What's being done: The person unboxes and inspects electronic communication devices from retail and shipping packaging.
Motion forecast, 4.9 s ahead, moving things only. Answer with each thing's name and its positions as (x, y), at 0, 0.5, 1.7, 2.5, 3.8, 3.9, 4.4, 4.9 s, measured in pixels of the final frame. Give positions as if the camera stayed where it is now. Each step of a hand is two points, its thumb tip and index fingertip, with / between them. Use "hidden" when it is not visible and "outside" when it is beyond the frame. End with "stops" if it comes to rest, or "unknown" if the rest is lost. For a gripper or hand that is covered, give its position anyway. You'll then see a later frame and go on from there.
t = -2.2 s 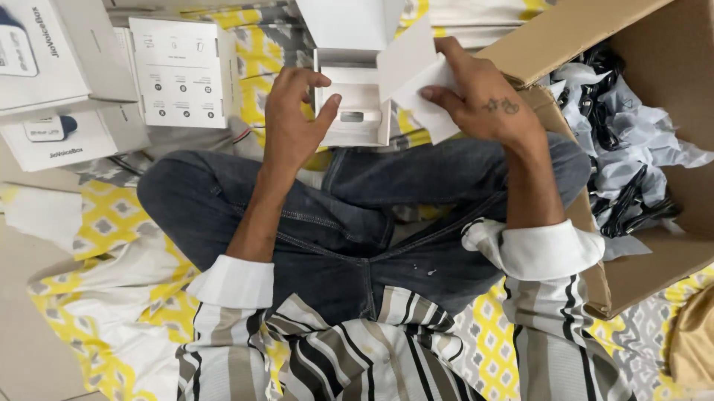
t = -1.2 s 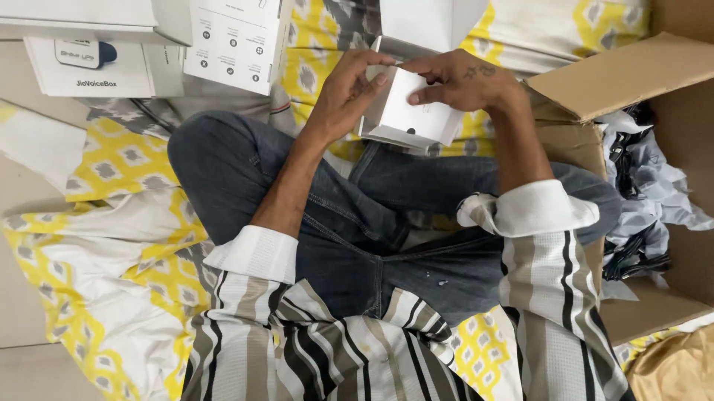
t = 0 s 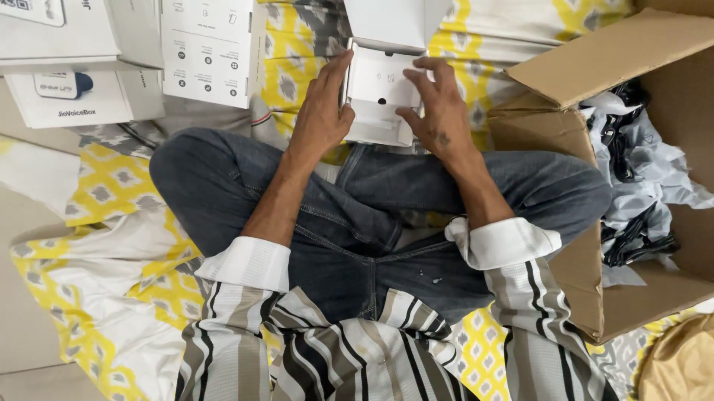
white JioVoiceBox retail box: (382, 91) (382, 97) (388, 81) (383, 85) (403, 88) (399, 92) (385, 105) (387, 85)
white folded cardboard insert: (382, 84) (383, 90) (384, 97) (383, 73) (389, 113) hidden hidden hidden
left hand: (347, 110)/(348, 52) (353, 113)/(345, 48) (374, 108)/(359, 62) (369, 122)/(348, 45) (365, 85)/(358, 42) (374, 92)/(357, 46) (294, 93)/(309, 69) (359, 89)/(339, 62)
right hand: (399, 117)/(406, 74) (399, 122)/(422, 60) (399, 135)/(422, 72) (400, 104)/(409, 62) (429, 120)/(441, 52) (417, 115)/(436, 51) (450, 113)/(425, 79) (411, 71)/(425, 64)

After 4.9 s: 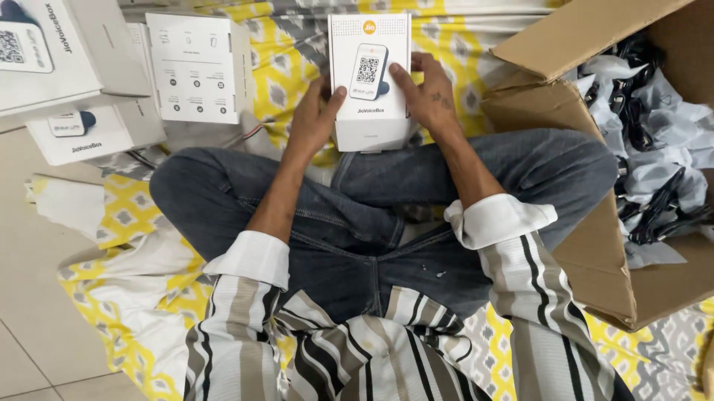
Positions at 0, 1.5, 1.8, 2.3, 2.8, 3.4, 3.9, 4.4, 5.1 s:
white JioVoiceBox retail box: (370, 84) (373, 68) (374, 68) (371, 76) (167, 257) hidden hidden hidden hidden
white JioVoiceBox retail box: hidden hidden hidden hidden outside outside outside outside (335, 88)
left hand: (343, 91)/(323, 66) (344, 97)/(324, 53) (337, 96)/(323, 61) (338, 54)/(345, 52) (150, 288)/(146, 260) outside outside outside (300, 139)/(311, 137)
right hand: (392, 67)/(409, 57) (400, 113)/(421, 51) (401, 123)/(415, 58) (433, 87)/(420, 88) (226, 204)/(211, 172) (231, 195)/(225, 179) outside unknown

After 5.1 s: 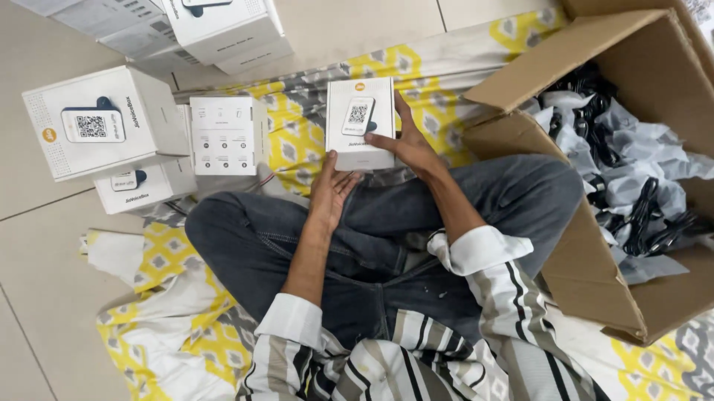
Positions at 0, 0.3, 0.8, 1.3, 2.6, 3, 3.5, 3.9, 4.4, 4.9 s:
white JioVoiceBox retail box: (360, 123) (355, 137) (358, 139) (355, 139) (354, 138) (354, 138) (354, 138) (354, 138) (366, 144) (359, 149)
white folded cardboard insert: hidden hidden hidden (438, 109) (438, 109) (438, 109) (438, 109) (438, 109) (438, 104) (373, 143)
small item in translucent white wrap: hidden hidden hidden hidden hidden (324, 199) (478, 146) hidden hidden hidden
coiled black cable: hidden hidden hidden hidden hidden (350, 141) (520, 158) hidden hidden hidden
left hand: (333, 156)/(342, 158) (340, 187)/(345, 189) (373, 200)/(367, 175) (375, 200)/(359, 171) (364, 141)/(343, 128) (317, 201)/(317, 192) (481, 165)/(473, 130) (674, 191)/(681, 145) (357, 177)/(327, 147) (316, 157)/(317, 153)
right hand: (366, 137)/(396, 95) (368, 199)/(359, 131) (377, 181)/(351, 162) unknown

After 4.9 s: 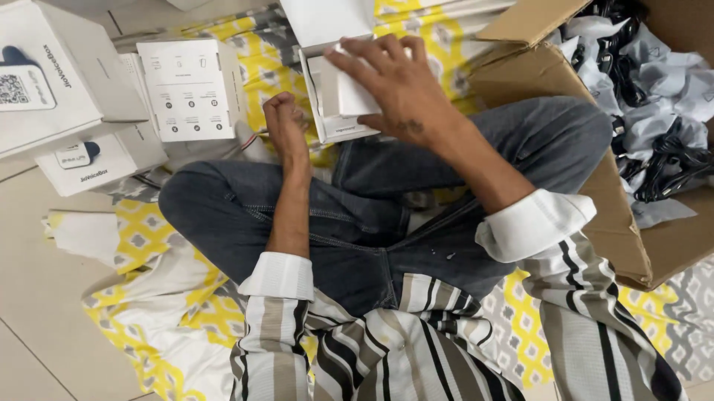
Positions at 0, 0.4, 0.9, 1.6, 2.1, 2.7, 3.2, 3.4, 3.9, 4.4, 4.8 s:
white JioVoiceBox retail box: (338, 91) (338, 91) (338, 91) (334, 85) (333, 82) (341, 81) (357, 83) (358, 82) (322, 93) (334, 76) (335, 77)
white folded cardboard insert: (355, 84) (339, 91) (340, 86) (340, 73) (333, 68) (335, 75) (348, 78) (349, 88) (331, 70) (341, 93) (339, 91)
left hand: (288, 102)/(288, 98) (293, 106)/(293, 97) (298, 107)/(295, 95) (311, 112)/(300, 93) (332, 118)/(296, 76) (327, 122)/(296, 72) (340, 126)/(311, 83) (342, 117)/(311, 75) (263, 92)/(269, 45) (305, 85)/(311, 67) (304, 86)/(305, 65)
right hand: (365, 121)/(332, 49) (349, 130)/(302, 74) (350, 127)/(309, 67) (337, 105)/(305, 62) (365, 48)/(398, 25) (369, 87)/(340, 30) (364, 98)/(351, 50) (370, 100)/(356, 57) (353, 113)/(338, 32) (364, 130)/(341, 63) (364, 125)/(340, 61)

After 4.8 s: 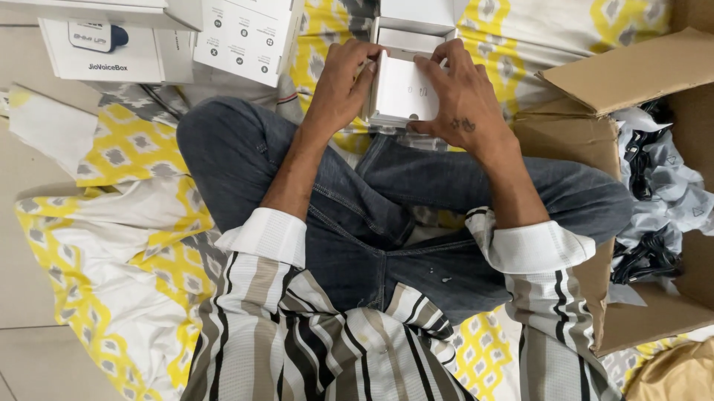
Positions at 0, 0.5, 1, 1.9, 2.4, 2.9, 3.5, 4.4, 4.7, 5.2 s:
white JioVoiceBox retail box: (408, 72) (409, 77) (411, 84) (406, 77) (412, 76) (416, 94) (414, 98) (424, 103) (423, 88) (399, 99)
white folded cardboard insert: (406, 87) (400, 84) (403, 102) (405, 56) (412, 61) hidden hidden hidden hidden hidden
left hand: (373, 68)/(383, 48) (365, 72)/(380, 45) (388, 93)/(380, 56) (375, 121)/(363, 44) (372, 91)/(368, 38) (388, 95)/(369, 36) (376, 104)/(365, 59) (373, 97)/(373, 54) (385, 86)/(377, 53) (335, 71)/(349, 63)
right hand: (415, 128)/(420, 59) (407, 117)/(410, 53) (427, 145)/(410, 75) (413, 89)/(437, 51) unknown

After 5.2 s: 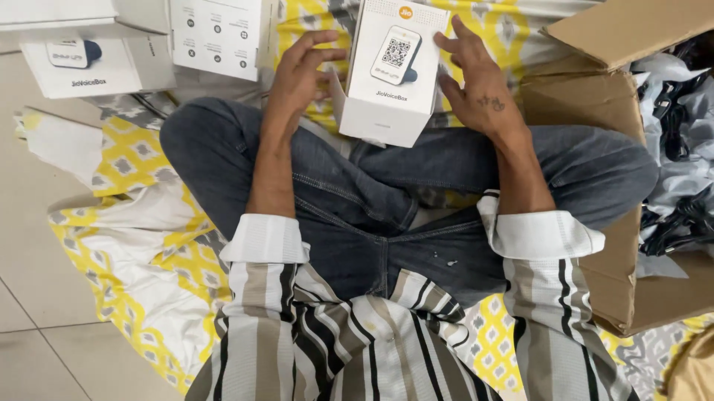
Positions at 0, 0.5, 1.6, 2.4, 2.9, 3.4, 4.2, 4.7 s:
white JioVoiceBox retail box: (390, 72) (386, 75) (102, 208) hidden hidden hidden hidden hidden
white JioVoiceBox retail box: hidden hidden outside outside outside (384, 27) (360, 85) (366, 49)
left hand: (320, 50)/(337, 40) (369, 62)/(347, 36) (120, 243)/(121, 223) (60, 222)/(49, 199) outside (335, 50)/(321, 45) (391, 158)/(386, 133) (368, 21)/outside
right hand: (441, 87)/(439, 35) (409, 59)/(427, 46) (113, 209)/(130, 159) (70, 225)/(36, 191) outside outside outside/(358, 2) (448, 6)/outside

